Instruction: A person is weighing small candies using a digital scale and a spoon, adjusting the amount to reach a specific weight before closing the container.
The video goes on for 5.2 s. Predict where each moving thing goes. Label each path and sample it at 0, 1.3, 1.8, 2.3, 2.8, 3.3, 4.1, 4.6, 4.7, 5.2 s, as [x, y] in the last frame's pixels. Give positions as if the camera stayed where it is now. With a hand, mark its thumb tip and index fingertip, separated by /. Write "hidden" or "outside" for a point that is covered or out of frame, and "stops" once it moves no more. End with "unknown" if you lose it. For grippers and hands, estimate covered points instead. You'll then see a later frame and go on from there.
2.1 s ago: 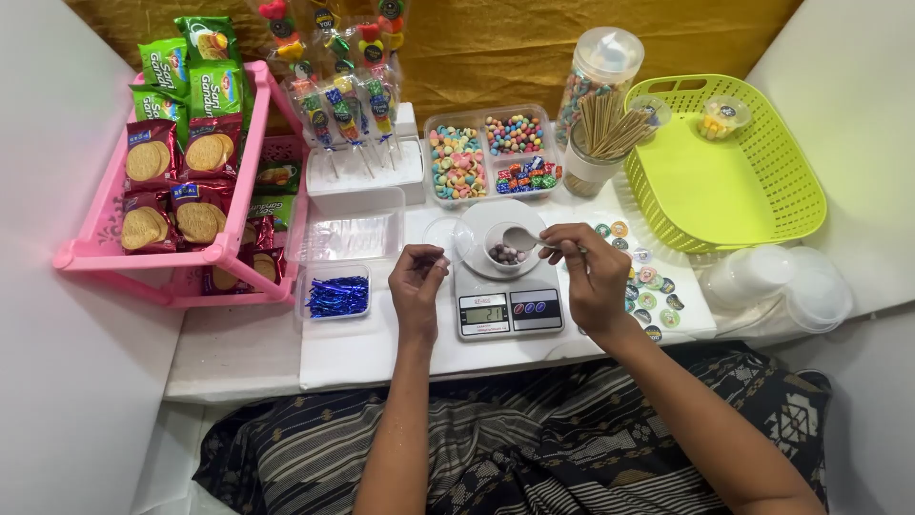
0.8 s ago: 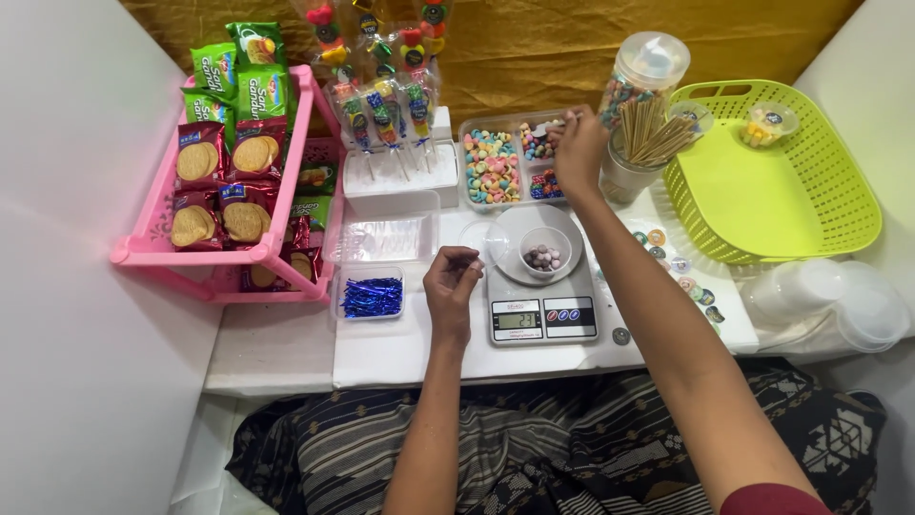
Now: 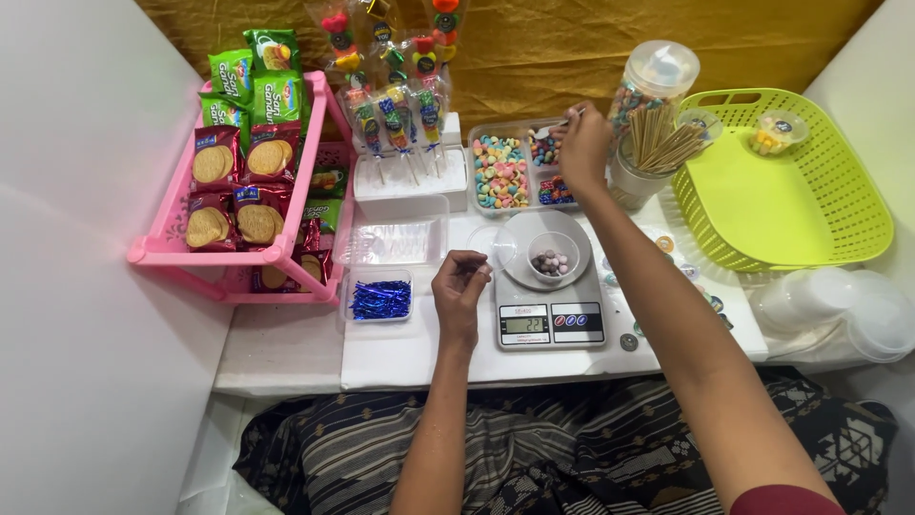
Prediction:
small metal spoon: [565, 126] [591, 245] [598, 256] [606, 238] [574, 259] [585, 247] [586, 131] [582, 138] [581, 140] [576, 146]
right hand: [576, 108]/[565, 116] [630, 238]/[602, 242] [629, 241]/[606, 251] [651, 226]/[623, 235] [596, 261]/[583, 268] [604, 258]/[589, 265] [582, 114]/[584, 125] [577, 112]/[578, 107] [579, 112]/[577, 106] [574, 147]/[572, 151]

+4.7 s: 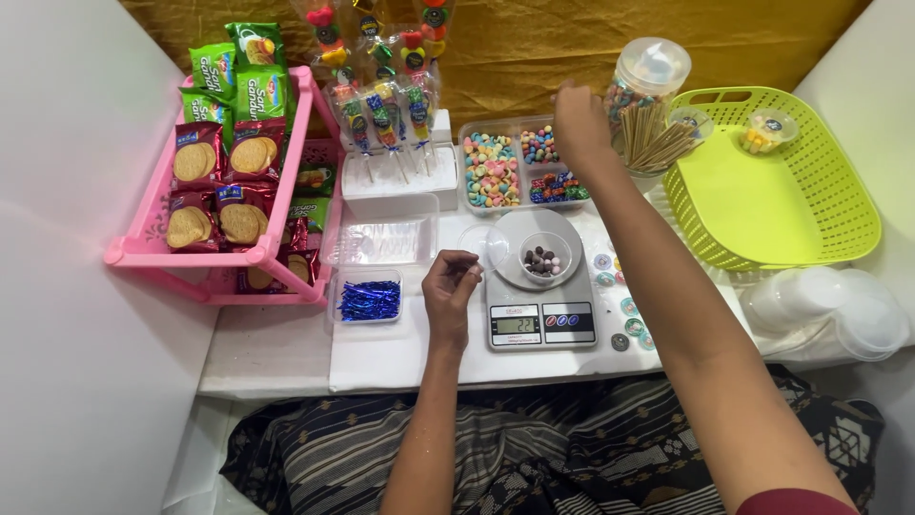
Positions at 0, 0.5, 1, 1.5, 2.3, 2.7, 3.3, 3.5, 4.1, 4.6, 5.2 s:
small metal spoon: [570, 136] [566, 143] [574, 161] [572, 157] [566, 144] [565, 139] [565, 146] [565, 146] [566, 156] [565, 139] [560, 135]
right hand: [568, 107]/[565, 101] [563, 143]/[561, 148] [584, 164]/[572, 158] [582, 161]/[571, 150] [573, 151]/[574, 131] [566, 139]/[571, 121] [576, 132]/[568, 139] [577, 132]/[568, 138] [592, 154]/[575, 149] [577, 123]/[561, 131] [574, 113]/[556, 124]

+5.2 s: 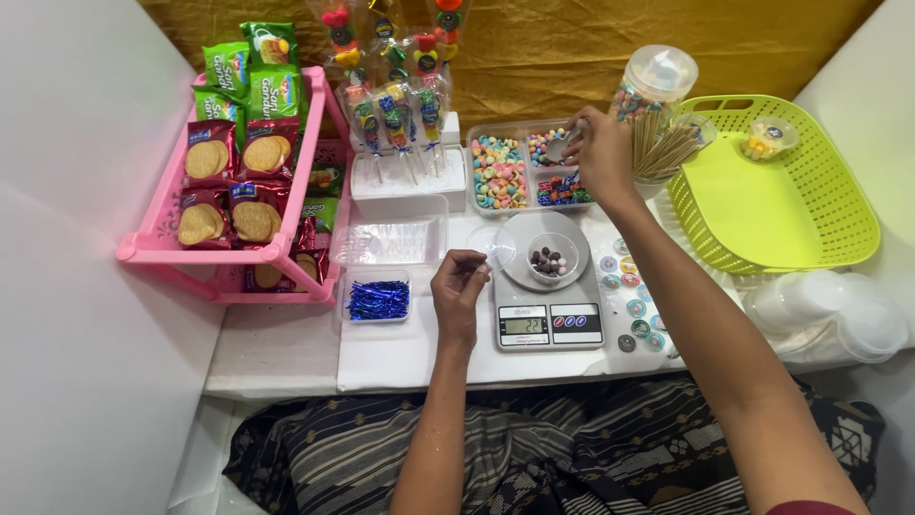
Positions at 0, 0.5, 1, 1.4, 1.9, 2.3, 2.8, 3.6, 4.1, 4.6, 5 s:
small metal spoon: [570, 140] [569, 145] [573, 156] [578, 160] [588, 161] [566, 151] [564, 148] [585, 173] [602, 247] [613, 171] [575, 141]
right hand: [584, 120]/[567, 130] [587, 121]/[573, 133] [593, 143]/[577, 149] [605, 157]/[587, 155] [612, 162]/[593, 156] [584, 136]/[565, 144] [589, 127]/[569, 139] [621, 177]/[602, 168] [640, 242]/[612, 245] [617, 169]/[608, 159] [587, 151]/[573, 133]

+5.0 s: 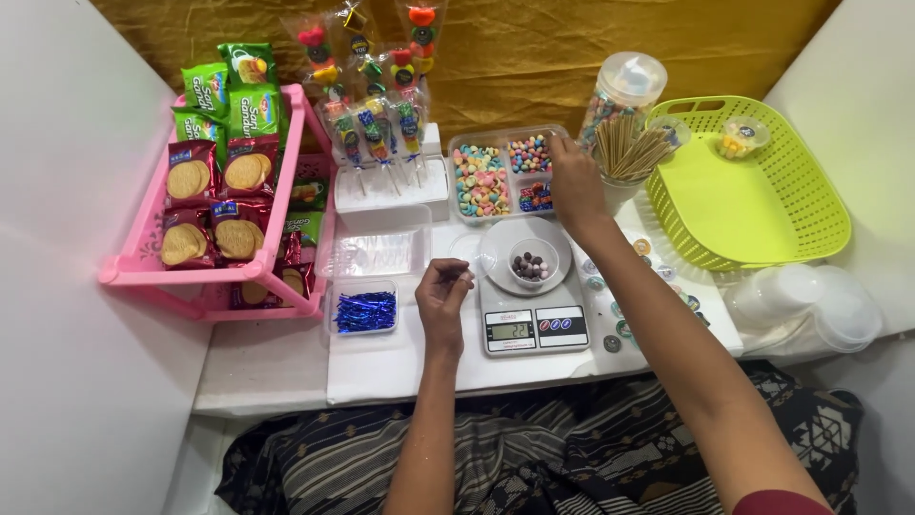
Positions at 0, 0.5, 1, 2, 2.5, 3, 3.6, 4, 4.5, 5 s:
small metal spoon: [550, 147] [550, 140] [557, 128] [549, 110] [547, 120] [547, 114] [560, 157] [563, 159] [559, 152] [553, 152]
right hand: [562, 156]/[548, 139] [565, 139]/[547, 144] [568, 127]/[557, 119] [563, 115]/[553, 109] [560, 124]/[554, 116] [554, 119]/[554, 116] [563, 168]/[557, 152] [569, 166]/[565, 154] [561, 150]/[556, 146] [559, 151]/[552, 147]

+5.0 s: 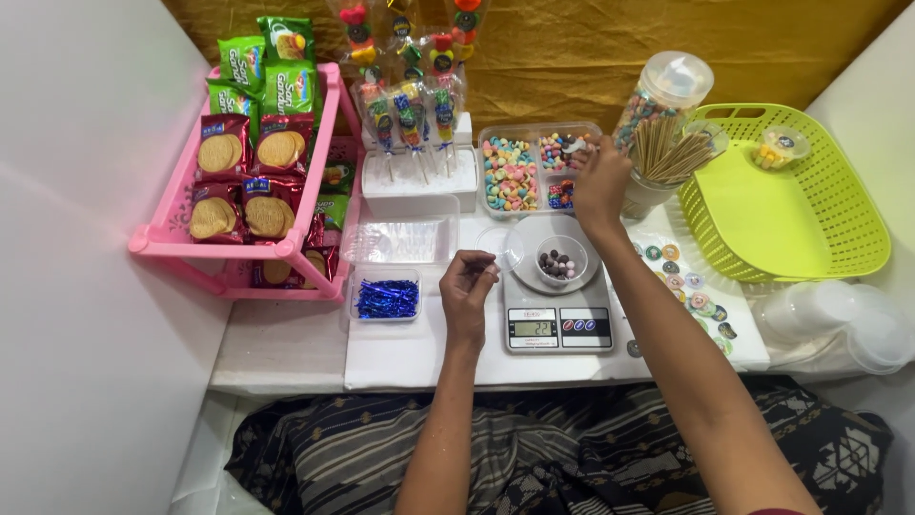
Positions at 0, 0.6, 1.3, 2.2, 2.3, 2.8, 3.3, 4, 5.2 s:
small metal spoon: [586, 149] [579, 147] [585, 147] [585, 149] [584, 150] [582, 147] [582, 154] [604, 193] [603, 269]
spoonful of dark brown candies: hidden hidden [566, 145] [565, 142] [564, 142] [562, 142] [564, 140] [575, 173] [582, 267]
right hand: [592, 148]/[584, 144] [579, 152]/[576, 146] [593, 156]/[585, 141] [595, 158]/[588, 142] [595, 158]/[589, 142] [597, 150]/[589, 141] [597, 162]/[591, 149] [636, 210]/[624, 190] [633, 284]/[611, 275]

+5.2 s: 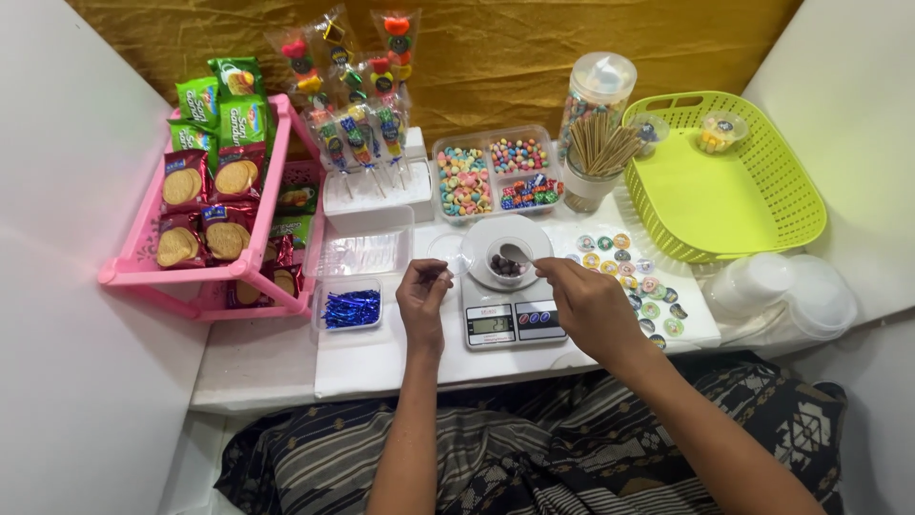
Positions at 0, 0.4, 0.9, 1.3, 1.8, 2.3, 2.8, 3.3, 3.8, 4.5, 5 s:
small metal spoon: [528, 260] [528, 256] [523, 266] [522, 263] [528, 268] [525, 137] [516, 149] [518, 123] [518, 136] [518, 153] [526, 156]
right hand: [555, 272]/[536, 266] [562, 266]/[541, 260] [559, 269]/[531, 272] [560, 267]/[534, 271] [540, 269]/[528, 259] [526, 133]/[512, 131] [520, 157]/[513, 165] [522, 116]/[516, 122] [512, 119]/[518, 127] [522, 161]/[513, 157] [527, 163]/[521, 152]

